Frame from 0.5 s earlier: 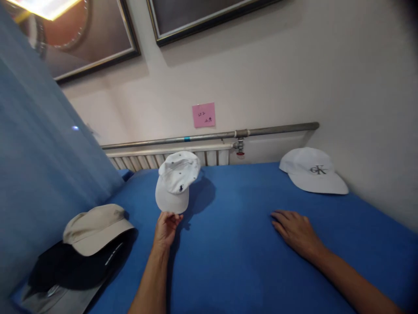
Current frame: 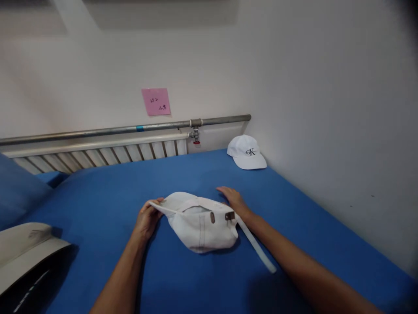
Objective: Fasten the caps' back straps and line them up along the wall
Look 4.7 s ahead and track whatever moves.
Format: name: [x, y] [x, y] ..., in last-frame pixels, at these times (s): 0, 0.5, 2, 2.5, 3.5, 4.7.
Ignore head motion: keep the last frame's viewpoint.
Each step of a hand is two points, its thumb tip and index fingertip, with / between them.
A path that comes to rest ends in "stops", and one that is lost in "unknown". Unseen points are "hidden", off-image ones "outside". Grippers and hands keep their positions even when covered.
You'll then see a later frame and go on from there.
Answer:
white cap with navy polo player logo: [199, 223] [191, 231] [188, 219] [183, 217] [188, 210] [190, 211]
left hand: [160, 205]/[158, 203] [168, 210]/[168, 199] [176, 225]/[176, 226] [173, 217]/[176, 218] [175, 213]/[174, 214] [178, 215]/[178, 216]
right hand: [220, 199]/[214, 190] [208, 224]/[207, 224] [202, 229]/[204, 239] [189, 203]/[185, 203] [188, 212]/[192, 215] [185, 218]/[185, 221]

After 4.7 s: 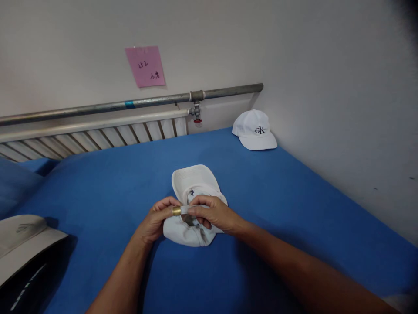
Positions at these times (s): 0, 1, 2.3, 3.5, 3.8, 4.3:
left hand: [180, 207]/[180, 207] [182, 209]/[182, 207] [181, 217]/[181, 212] [182, 218]/[181, 213] [183, 224]/[181, 217] [183, 223]/[182, 217]
right hand: [188, 210]/[189, 213] [187, 213]/[188, 217] [189, 218]/[189, 220] [196, 224]/[194, 213] [196, 226]/[194, 216] [194, 227]/[193, 217]

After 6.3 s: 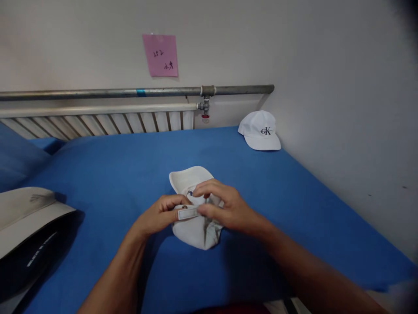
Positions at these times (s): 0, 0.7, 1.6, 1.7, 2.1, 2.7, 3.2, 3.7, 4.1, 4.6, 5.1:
left hand: [191, 212]/[190, 216] [195, 225]/[203, 222] [191, 198]/[188, 190] [192, 198]/[189, 191] [195, 198]/[190, 192] [194, 199]/[191, 193] [196, 202]/[193, 196] [189, 204]/[189, 200] [196, 222]/[200, 218] [197, 222]/[198, 221] [192, 220]/[189, 225]
right hand: [196, 207]/[193, 200] [197, 211]/[196, 214] [198, 202]/[201, 209] [200, 203]/[203, 210] [199, 205]/[201, 212] [196, 206]/[201, 207] [198, 204]/[201, 206] [204, 211]/[202, 211] [212, 218]/[208, 218] [208, 221]/[208, 221] [207, 219]/[209, 219]

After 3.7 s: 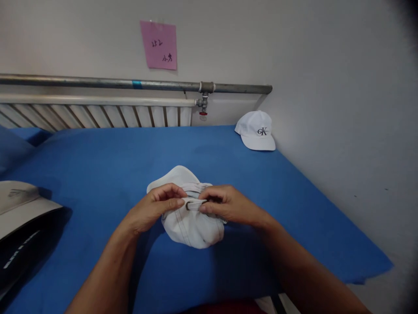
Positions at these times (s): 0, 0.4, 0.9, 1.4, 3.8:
white cap with navy polo player logo: [188, 210] [196, 213] [195, 214] [195, 213] [173, 206]
left hand: [186, 202]/[186, 198] [192, 220]/[196, 216] [193, 220]/[194, 219] [188, 219]/[185, 223] [142, 174]/[148, 167]
right hand: [200, 210]/[198, 209] [208, 217]/[204, 216] [204, 219]/[205, 220] [204, 218]/[206, 218] [198, 188]/[193, 193]

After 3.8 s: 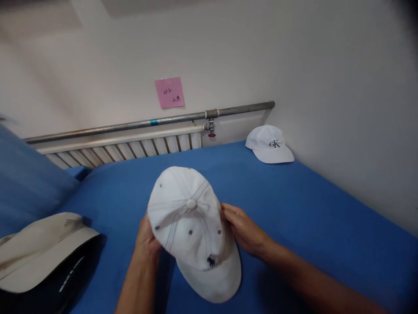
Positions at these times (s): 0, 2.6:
left hand: [163, 201]/[168, 194] [166, 204]/[177, 196]

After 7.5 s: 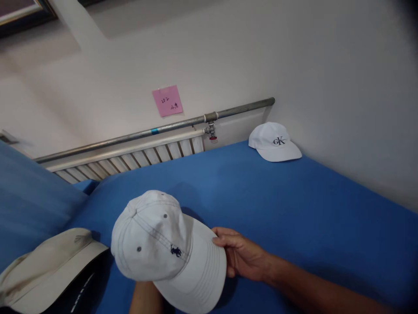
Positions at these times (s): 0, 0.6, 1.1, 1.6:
white cap with navy polo player logo: [168, 249] [170, 248] [182, 226] [191, 209]
right hand: [212, 239]/[212, 241] [213, 238]/[212, 237] [216, 223]/[217, 224] [220, 214]/[221, 215]

